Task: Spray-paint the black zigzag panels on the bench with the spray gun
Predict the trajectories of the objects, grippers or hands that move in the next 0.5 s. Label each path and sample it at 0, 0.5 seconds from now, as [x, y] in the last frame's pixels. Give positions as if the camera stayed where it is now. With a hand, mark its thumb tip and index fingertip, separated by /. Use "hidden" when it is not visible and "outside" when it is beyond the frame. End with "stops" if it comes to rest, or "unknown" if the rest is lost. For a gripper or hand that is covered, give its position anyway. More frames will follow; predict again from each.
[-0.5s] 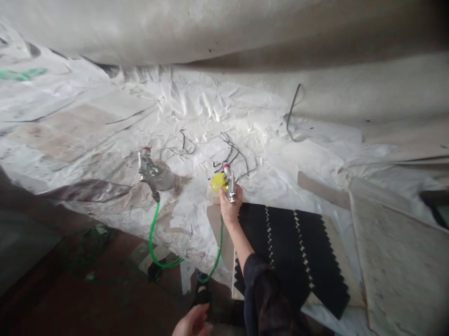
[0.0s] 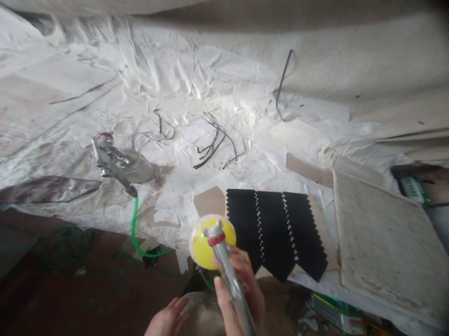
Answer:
spray gun with yellow-lidded cup: [220, 254] [294, 301]
right hand: [226, 275]/[221, 267] [302, 326]/[296, 318]

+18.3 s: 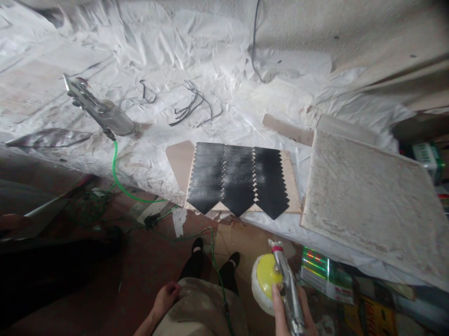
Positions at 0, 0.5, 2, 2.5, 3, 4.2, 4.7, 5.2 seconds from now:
spray gun with yellow-lidded cup: [278, 282] [269, 282] [280, 247] [297, 249] [302, 257] [313, 281] [323, 288] [308, 291]
right hand: [278, 288]/[279, 286] [272, 290]/[269, 288] [283, 259]/[272, 248] [301, 259]/[292, 249] [308, 271]/[295, 258] [324, 300]/[305, 285] [334, 304]/[314, 291] [313, 305]/[302, 298]

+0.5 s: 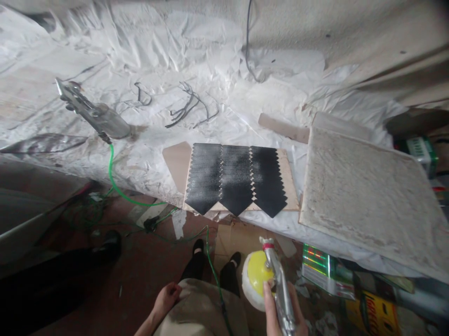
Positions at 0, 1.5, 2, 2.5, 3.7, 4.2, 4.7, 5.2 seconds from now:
spray gun with yellow-lidded cup: [269, 279] [278, 244] [296, 245] [301, 253] [312, 277] [322, 283] [308, 287] [303, 298]
right hand: [271, 288]/[268, 285] [281, 256]/[271, 245] [300, 255]/[290, 246] [307, 267]/[294, 255] [323, 295]/[304, 281] [332, 299]/[313, 286] [313, 300]/[302, 294] [308, 306]/[302, 305]

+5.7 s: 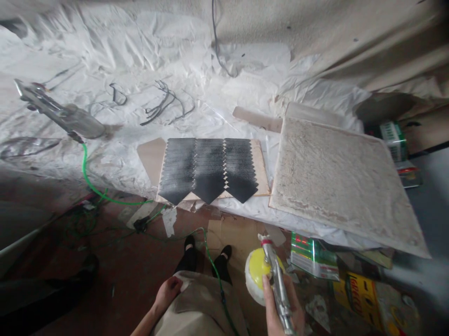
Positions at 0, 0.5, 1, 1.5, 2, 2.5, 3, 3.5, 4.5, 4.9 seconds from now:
spray gun with yellow-lidded cup: [269, 274] [236, 277] [209, 285] [212, 290] [202, 292] [191, 291] [211, 278] [220, 274] [244, 285] [262, 286]
left hand: [184, 280]/[180, 287] [176, 285]/[173, 290] [168, 287]/[165, 293] [166, 288]/[163, 294] [166, 289]/[163, 295] [167, 288]/[164, 293] [167, 287]/[164, 293] [166, 283]/[163, 288] [181, 286]/[179, 292] [184, 289]/[181, 295]
right hand: [269, 285]/[265, 280] [236, 285]/[235, 283] [207, 295]/[209, 293] [210, 305]/[214, 298] [198, 302]/[202, 302] [185, 303]/[190, 305] [205, 288]/[209, 287] [217, 284]/[219, 279] [242, 294]/[243, 290] [264, 300]/[258, 288]

